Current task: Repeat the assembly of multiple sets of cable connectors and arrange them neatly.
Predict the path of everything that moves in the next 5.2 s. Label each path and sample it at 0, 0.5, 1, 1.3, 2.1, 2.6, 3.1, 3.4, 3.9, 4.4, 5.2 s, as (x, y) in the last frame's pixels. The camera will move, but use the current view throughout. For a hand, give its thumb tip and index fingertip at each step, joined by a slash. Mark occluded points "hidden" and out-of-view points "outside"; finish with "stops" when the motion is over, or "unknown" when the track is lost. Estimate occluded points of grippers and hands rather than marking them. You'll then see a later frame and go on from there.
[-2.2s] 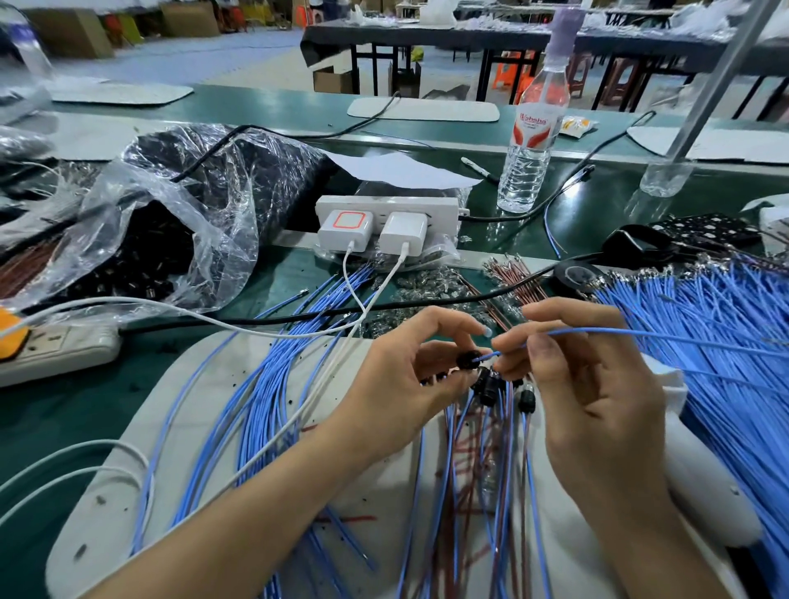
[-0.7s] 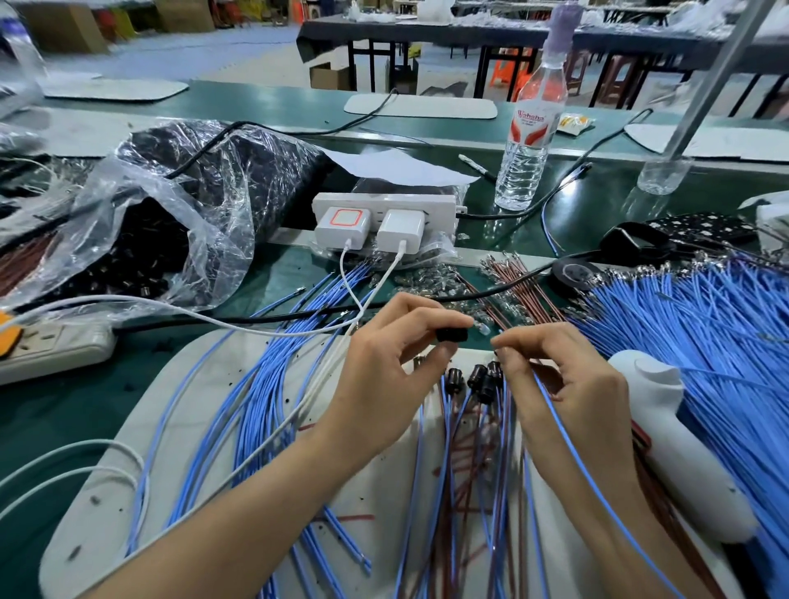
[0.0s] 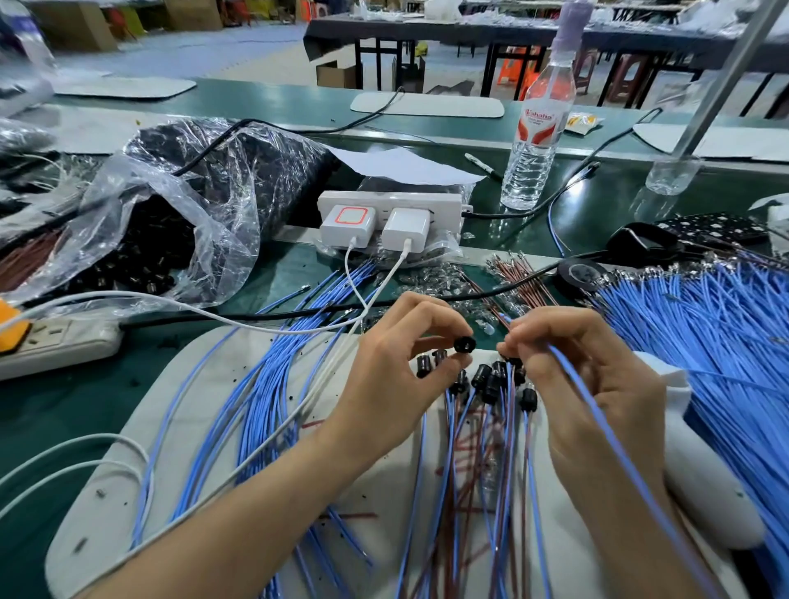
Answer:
black connector socket: (465, 345) (468, 350) (472, 354) (476, 358) (546, 331) (572, 327) (487, 353) (483, 352) (488, 351) (484, 353) (454, 323)
blue wire: (623, 457) (676, 348) (675, 346) (679, 358) (632, 342) (477, 325) (348, 306) (349, 306) (355, 307) (353, 305) (351, 282)
left hand: (463, 353)/(465, 331) (467, 356)/(470, 335) (466, 361)/(481, 335) (475, 364)/(477, 332) (419, 335)/(453, 337) (324, 274)/(331, 258) (471, 350)/(469, 340) (463, 353)/(473, 339) (465, 350)/(477, 336) (465, 350)/(474, 343) (461, 335)/(463, 318)
right hand: (522, 338)/(517, 333) (534, 324)/(541, 309) (555, 323)/(542, 323) (542, 325)/(505, 329) (561, 320)/(581, 312) (589, 310)/(663, 294) (469, 358)/(489, 342) (465, 360)/(477, 336) (482, 359)/(471, 326) (478, 360)/(483, 340) (534, 371)/(540, 362)

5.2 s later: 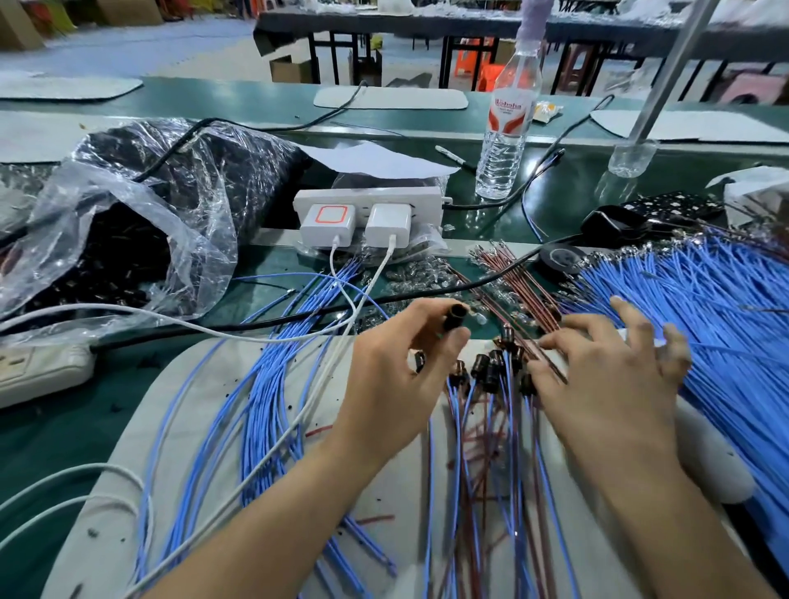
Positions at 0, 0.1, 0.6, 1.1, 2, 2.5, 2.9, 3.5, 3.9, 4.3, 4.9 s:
black connector socket: (454, 316) (459, 325) (468, 334) (460, 313) (469, 336) (473, 349) (474, 347) (459, 331) (478, 359) (490, 369) (423, 297)
blue wire: (345, 283) (345, 284) (353, 289) (356, 295) (357, 285) (364, 285) (362, 283) (355, 284) (363, 289) (358, 304) (348, 304)
brown wire: hidden hidden (554, 360) (526, 379) (652, 272) (657, 346) (640, 379) (649, 380) (714, 318) (664, 364) (455, 400)
left hand: (462, 327)/(461, 310) (466, 333)/(465, 313) (476, 342)/(474, 326) (473, 321)/(477, 293) (466, 344)/(484, 323) (470, 355)/(489, 334) (472, 353)/(488, 327) (476, 346)/(478, 318) (477, 369)/(497, 339) (491, 380)/(502, 353) (442, 312)/(446, 296)
right hand: (529, 355)/(534, 346) (540, 356)/(541, 353) (548, 359)/(555, 369) (483, 341)/(491, 336) (590, 291)/(575, 274) (570, 303)/(539, 283) (536, 317)/(503, 307) (556, 300)/(503, 301) (696, 281)/(629, 310) (547, 306)/(492, 320) (442, 431)/(478, 458)

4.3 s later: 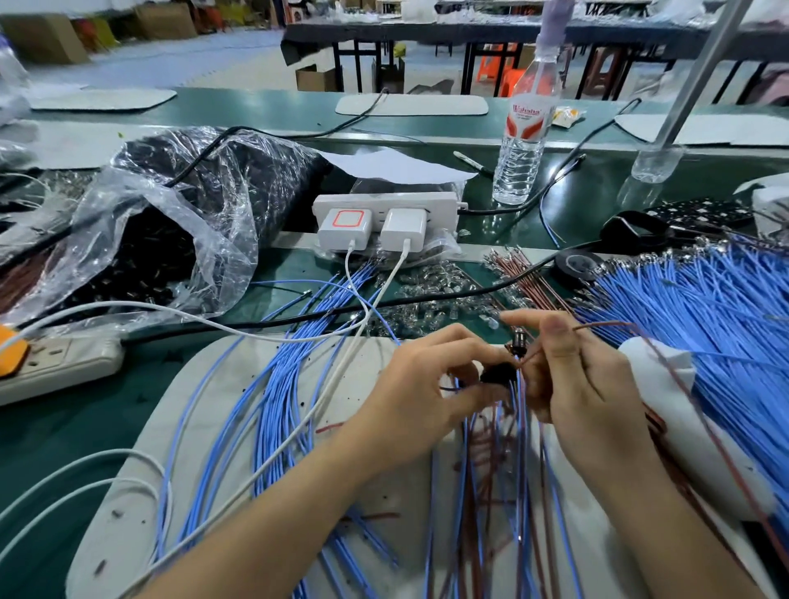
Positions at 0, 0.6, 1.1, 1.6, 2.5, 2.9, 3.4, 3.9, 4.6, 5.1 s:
black connector socket: (498, 373) (433, 299) (470, 326) (428, 305) (495, 338) (498, 344) (499, 350) (496, 352) (501, 354) (495, 348)
blue wire: (370, 305) (359, 305) (377, 312) (362, 300) (391, 310) (399, 306) (398, 306) (395, 305) (392, 316) (389, 314)
brown wire: (672, 371) (461, 401) (473, 407) (459, 432) (488, 422) (490, 424) (495, 425) (496, 427) stops
left hand: (499, 384)/(511, 357) (450, 315)/(455, 299) (487, 342)/(493, 317) (429, 309)/(442, 284) (488, 346)/(514, 315) (498, 348)/(514, 320) (497, 358)/(510, 335) (497, 361)/(505, 334) (504, 362)/(510, 336) (501, 355)/(507, 307)
right hand: (554, 310)/(500, 323) (447, 431)/(481, 459) (480, 384)/(470, 410) (448, 462)/(458, 497) (469, 366)/(486, 378) (485, 355)/(487, 357) (503, 362)/(486, 353) (502, 361)/(483, 348) (471, 371)/(478, 365) (477, 366)/(491, 382)

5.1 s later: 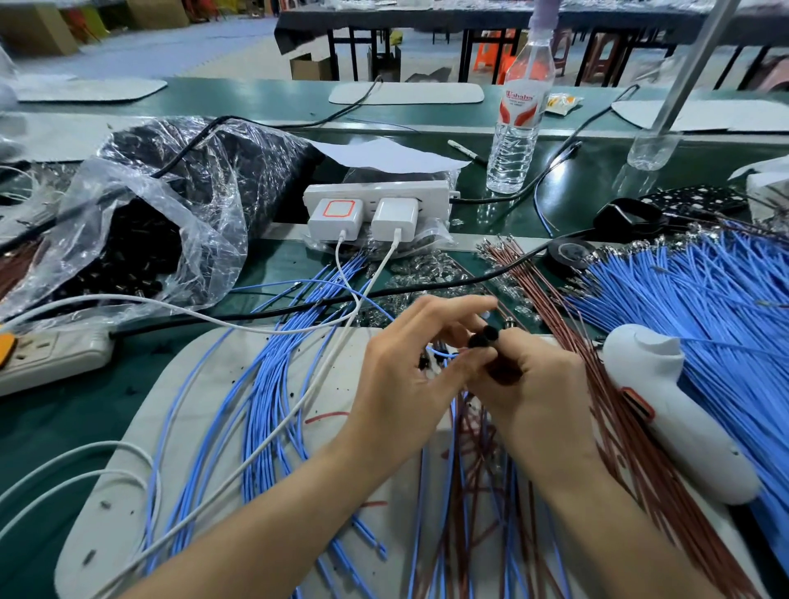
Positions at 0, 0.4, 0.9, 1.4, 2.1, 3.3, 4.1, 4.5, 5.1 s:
black connector socket: (483, 337) (409, 282) (411, 282) (453, 311) (470, 327) (490, 357) (482, 344) (609, 296) outside
blue wire: (376, 304) (336, 281) (325, 281) (362, 293) (378, 290) (366, 309) (368, 299) (385, 321) (600, 256)
brown wire: (481, 420) hidden hidden hidden hidden hidden hidden (506, 332) (599, 264)
small clear bulb: hidden hidden hidden (479, 299) (488, 323) hidden (497, 344) (642, 300) hidden
left hand: (489, 344)/(494, 295) (416, 286)/(419, 280) (421, 287)/(424, 281) (452, 320)/(463, 302) (468, 337)/(484, 313) (491, 370)/(484, 360) (481, 344)/(505, 328) (476, 344)/(499, 307) (554, 294)/(633, 240)
right hand: (466, 356)/(479, 371) (521, 332)/(501, 316) (474, 315)/(473, 305) (486, 289)/(482, 280) (500, 318)/(498, 305) (508, 346)/(481, 336) (513, 337)/(453, 334) (631, 279)/(556, 273) outside/(766, 152)

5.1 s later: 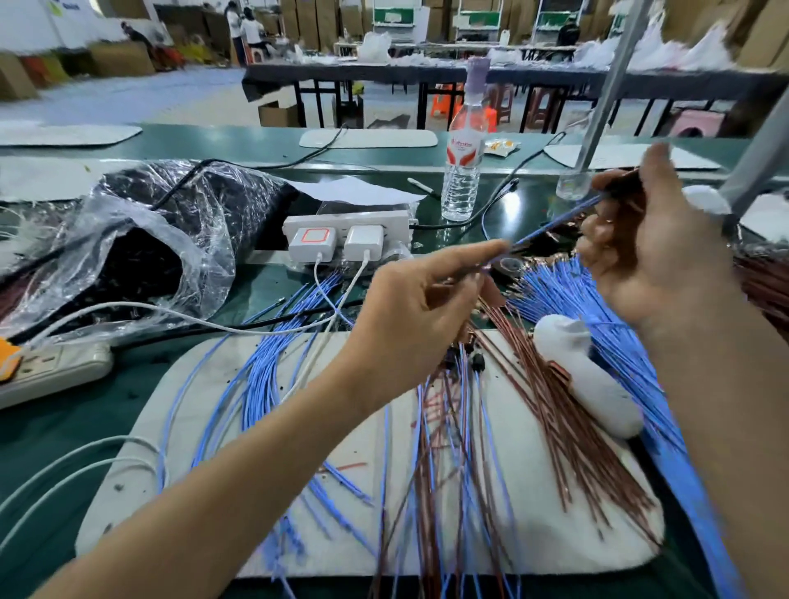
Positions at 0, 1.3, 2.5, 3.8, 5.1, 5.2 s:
black connector socket: hidden hidden hidden (419, 339) (434, 320) (437, 322)
blue wire: hidden hidden (303, 443) (545, 290) (569, 276) (570, 276)
bunch of assembled wired connectors: (441, 445) (437, 444) (448, 402) stops
left hand: (475, 275)/(514, 234) (395, 357)/(398, 348) (213, 343)/(191, 362) (451, 316)/(454, 310) (443, 325)/(453, 281) (445, 325)/(453, 281)
right hand: (647, 144)/(594, 181) (411, 353)/(445, 319) (290, 407)/(318, 409) (565, 266)/(537, 256) (531, 265)/(502, 284) (532, 265)/(503, 282)

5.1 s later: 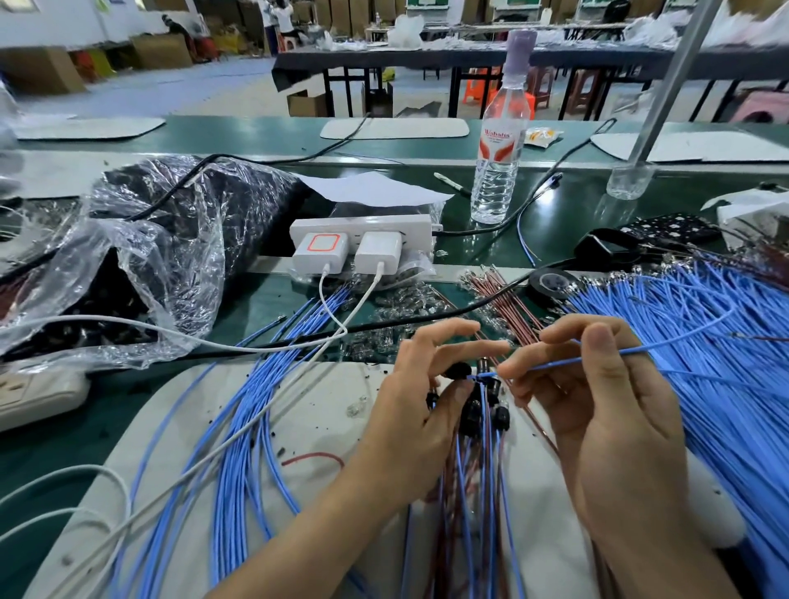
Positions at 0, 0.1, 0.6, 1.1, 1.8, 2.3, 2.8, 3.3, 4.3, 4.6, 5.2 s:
black connector socket: (456, 371) (460, 374) (469, 386) (504, 378) (561, 365) (708, 344) (498, 368) (492, 374) (492, 383) (498, 383) (502, 386)
blue wire: (660, 345) (663, 346) (651, 340) (565, 338) (537, 365) (567, 319) (372, 343) (369, 337) (359, 340) (360, 339) (353, 344)
left hand: (467, 374)/(483, 325) (469, 374)/(483, 323) (474, 385)/(485, 328) (491, 407)/(481, 307) (456, 390)/(488, 389) (366, 325)/(347, 310) (484, 377)/(494, 368) (470, 370)/(483, 368) (479, 379)/(491, 368) (487, 383)/(499, 369) (484, 381)/(491, 375)
right hand: (598, 321)/(553, 344) (600, 321)/(555, 342) (567, 334)/(511, 350) (466, 364)/(453, 344) (581, 333)/(591, 340) (762, 317)/(765, 323) (472, 376)/(499, 331) (466, 387)/(492, 365) (468, 386)/(498, 374) (470, 383)/(505, 379) (471, 385)/(508, 381)

